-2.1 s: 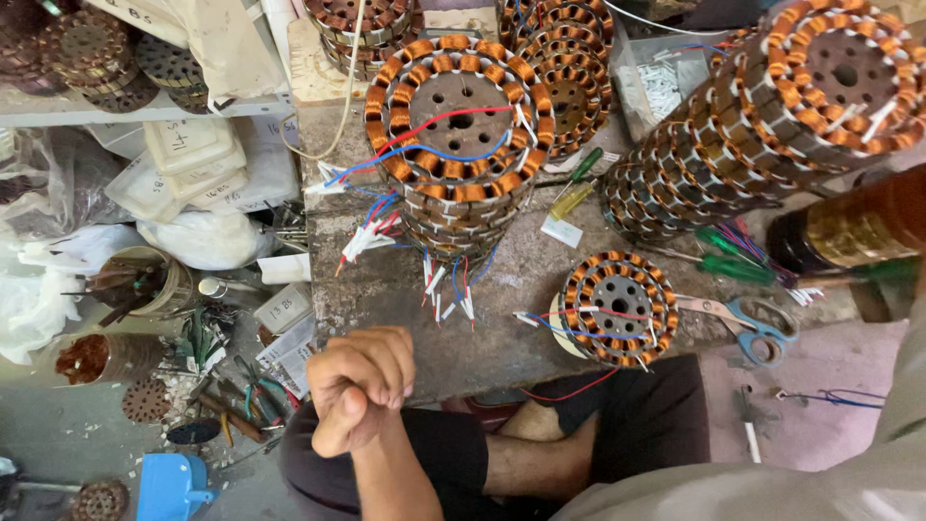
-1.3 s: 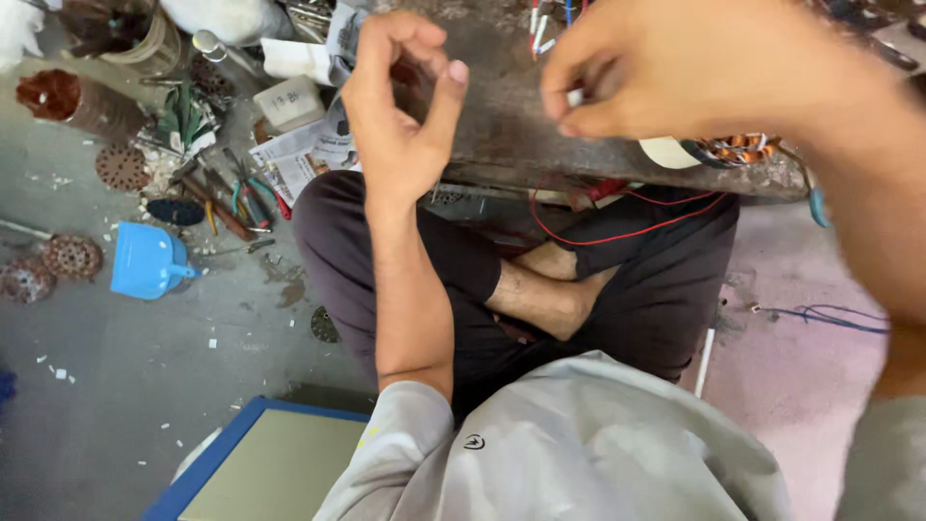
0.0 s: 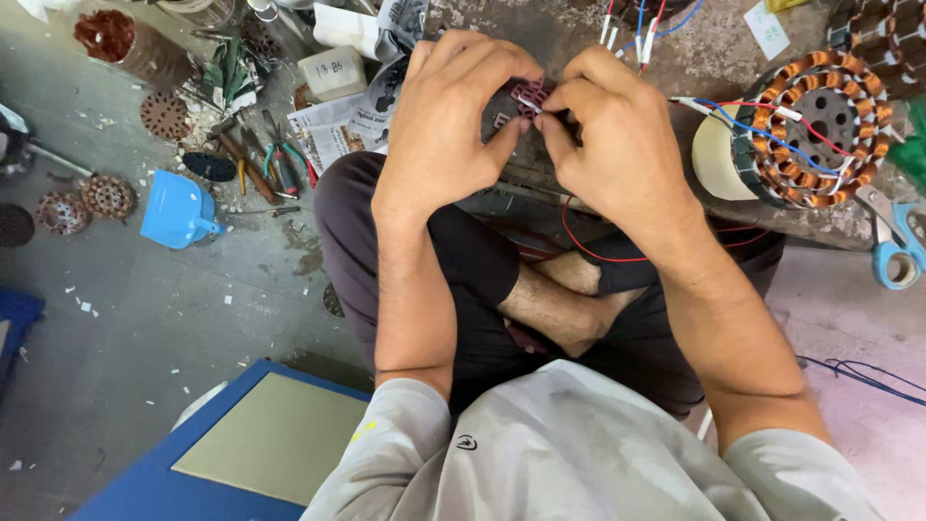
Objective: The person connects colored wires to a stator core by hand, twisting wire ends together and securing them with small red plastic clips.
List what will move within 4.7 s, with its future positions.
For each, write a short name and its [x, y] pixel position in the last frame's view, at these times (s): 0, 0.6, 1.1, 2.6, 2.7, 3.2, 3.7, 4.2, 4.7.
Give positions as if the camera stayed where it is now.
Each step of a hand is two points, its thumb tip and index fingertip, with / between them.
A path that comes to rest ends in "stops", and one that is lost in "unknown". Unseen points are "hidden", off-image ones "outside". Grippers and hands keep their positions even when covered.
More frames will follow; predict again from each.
small white sleeve: [530, 104] [602, 156] [548, 322] hidden hidden hidden hidden hidden hidden
left hand: [516, 126]/[532, 77] [555, 73]/outside [599, 10]/outside [565, 24]/outside [554, 20]/outside outside outside outside outside
right hand: [543, 124]/[554, 110] [607, 175]/[631, 184] [560, 327]/[560, 322] [536, 339]/[524, 338] [534, 340]/[522, 338] [531, 338]/[518, 331] [526, 340]/[514, 334] [888, 356]/outside outside

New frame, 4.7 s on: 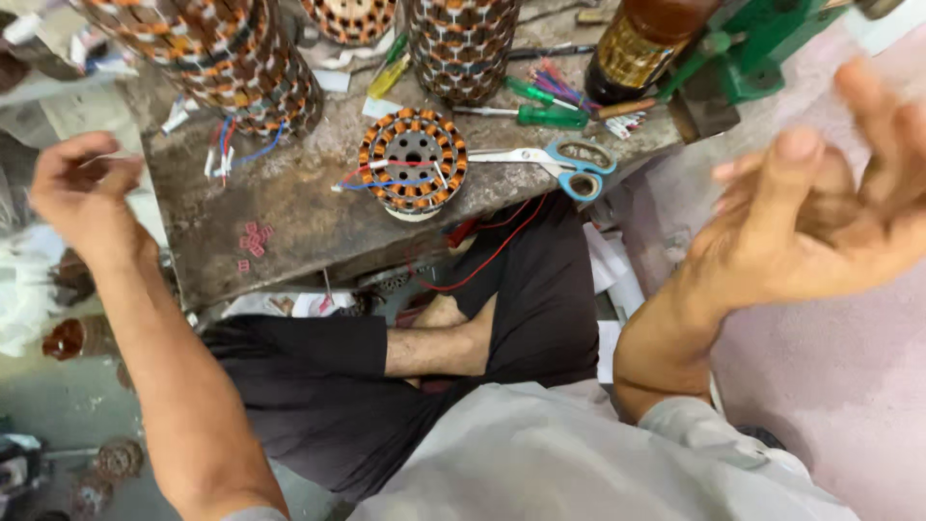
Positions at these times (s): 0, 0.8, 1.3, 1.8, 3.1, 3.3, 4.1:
copper-wound stator core: [412, 159] [447, 195] [415, 215] [403, 200] stops
red, blue and black lead wires: [376, 177] [408, 213] [372, 235] [340, 218] [376, 232] [387, 220] [353, 234]
left hand: [145, 171]/[105, 149] [441, 261]/[392, 222] [410, 271]/[364, 235] [314, 230]/[314, 212] [362, 223]/[354, 222] [371, 225]/[360, 220] [314, 216]/[304, 219]
right hand: [782, 132]/[830, 141] [448, 258]/[492, 178] [428, 277]/[460, 199] [427, 265]/[455, 184] [398, 238]/[412, 196] [386, 229]/[386, 213] [413, 237]/[406, 204]

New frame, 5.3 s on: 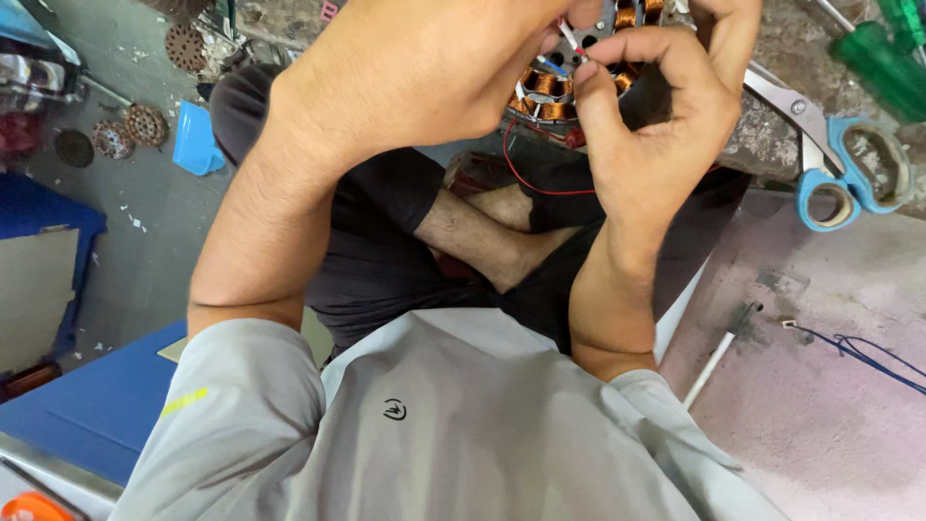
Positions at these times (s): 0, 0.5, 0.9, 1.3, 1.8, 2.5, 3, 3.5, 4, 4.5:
left hand: [544, 42]/[557, 25] [555, 60]/[566, 40] [549, 58]/[558, 44] [563, 69]/[571, 48] [547, 64]/[553, 48] [555, 74]/[554, 47] [553, 70]/[550, 54] [560, 83]/[555, 78] [512, 91]/[527, 57] [514, 81]/[518, 56]
right hand: [583, 69]/[605, 67] [579, 63]/[605, 71] [579, 69]/[605, 71] [590, 65]/[606, 67] [578, 76]/[596, 61] [579, 67]/[597, 72] [573, 73]/[593, 66] [667, 82]/[692, 59] [572, 118]/[591, 101] [562, 94]/[576, 87]

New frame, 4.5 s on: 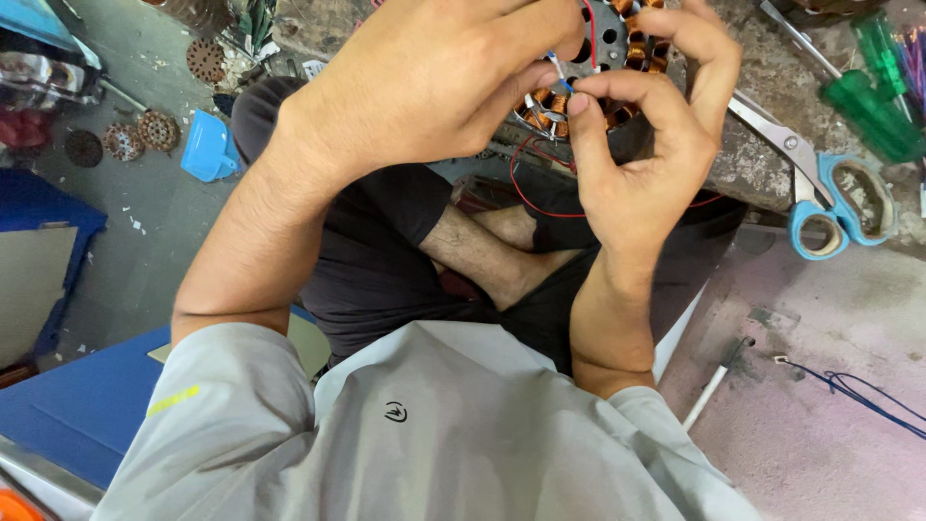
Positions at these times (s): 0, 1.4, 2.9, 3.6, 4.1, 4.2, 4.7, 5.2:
copper-wound stator core: [590, 61] [571, 35] [582, 22] stops
red, blue and black lead wires: [576, 69] [578, 18] outside [461, 40] [496, 59] [463, 37] [480, 33] [482, 31]
small red plastic clip: [351, 27] [351, 27] [351, 27] [351, 27] [351, 27] [351, 27] [356, 9] [405, 34]
left hand: [534, 79]/[540, 55] [502, 86]/[515, 73] [524, 44]/[501, 48] [492, 81]/[458, 25] [484, 119]/[479, 78] [484, 123]/[477, 96] [493, 128]/[505, 76] [465, 39]/[472, 34]
right hand: [574, 99]/[588, 92] [553, 136]/[563, 120] [651, 22]/outside [474, 48]/outside [548, 136]/[577, 123] [523, 164]/[551, 151] [351, 63]/[345, 13] [491, 206]/[495, 186]

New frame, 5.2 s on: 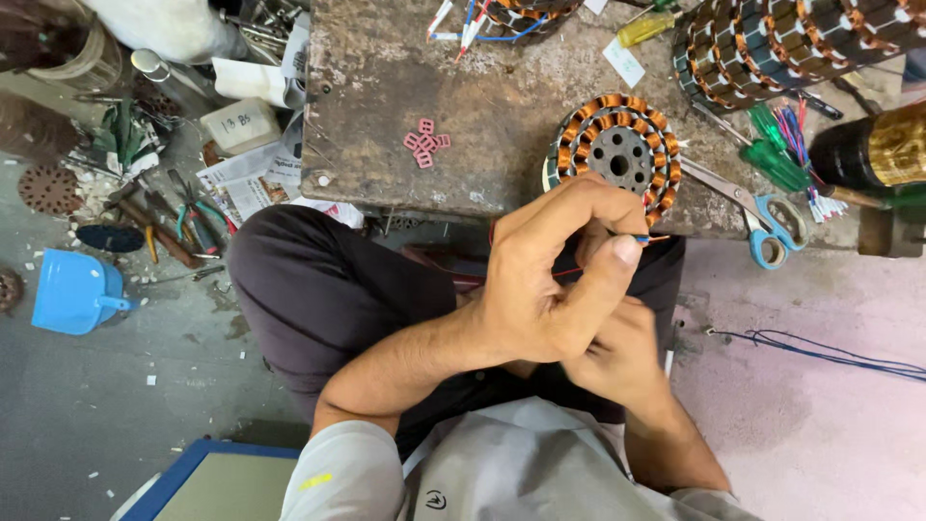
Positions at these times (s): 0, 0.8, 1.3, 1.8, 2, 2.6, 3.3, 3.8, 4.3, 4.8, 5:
red, blue and black lead wires: [639, 239] [684, 288] [689, 257] [689, 267] [688, 264] [704, 279] [717, 233] [705, 148] [702, 125] [673, 145] [678, 146]
small red plastic clip: [484, 199] [693, 289] [701, 261] [693, 269] [690, 264] [692, 282] [698, 233] [657, 195] [642, 196] stops
left hand: [623, 244]/[623, 236] [668, 275]/[674, 266] [653, 256]/[678, 250] [662, 257]/[685, 247] [651, 257]/[680, 244] [679, 281]/[707, 221] [704, 247]/[714, 203] [654, 209]/[649, 185] [652, 213]/[645, 187] [639, 223]/[637, 178] [635, 208]/[641, 187]
right hand: [553, 321]/[559, 305] [689, 283]/[723, 284] [690, 265]/[723, 267] [696, 254]/[724, 272] [696, 255]/[720, 266] [719, 281]/[743, 256] [743, 219]/[784, 211] [824, 104]/[844, 82] [838, 64]/[789, 72] [751, 119]/[770, 88] [765, 115]/[763, 100]

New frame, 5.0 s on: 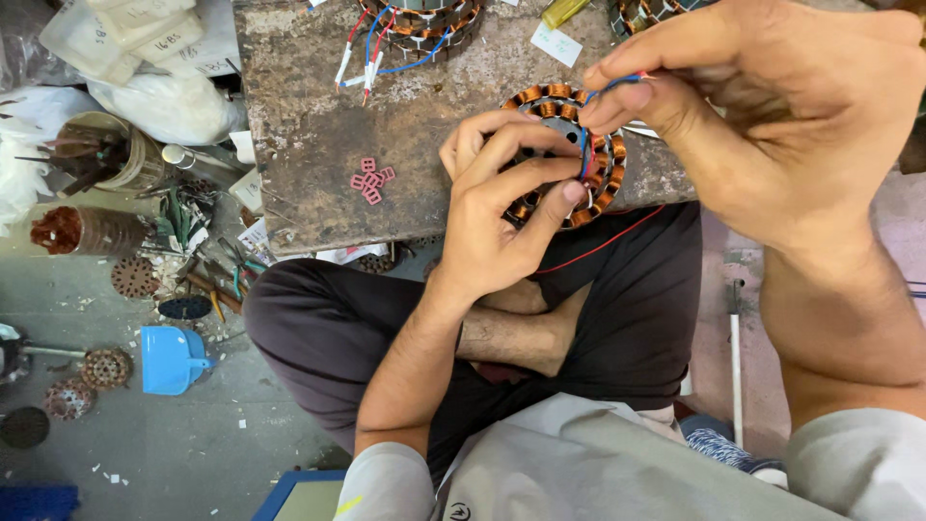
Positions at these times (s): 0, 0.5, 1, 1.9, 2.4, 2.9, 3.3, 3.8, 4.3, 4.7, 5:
red, blue and black lead wires: [589, 123] [586, 162] [638, 153] [632, 146] [640, 157] [639, 217] [627, 146] [624, 153] stops
right hand: [648, 76]/[638, 63] [623, 96]/[603, 113] [707, 142]/[677, 138] [658, 170]/[645, 148] [667, 197]/[658, 177] [693, 272]/[658, 253] [634, 157]/[635, 134] [627, 153]/[627, 129] [629, 159]/[632, 136] [622, 166]/[628, 143] [620, 169]/[638, 153]

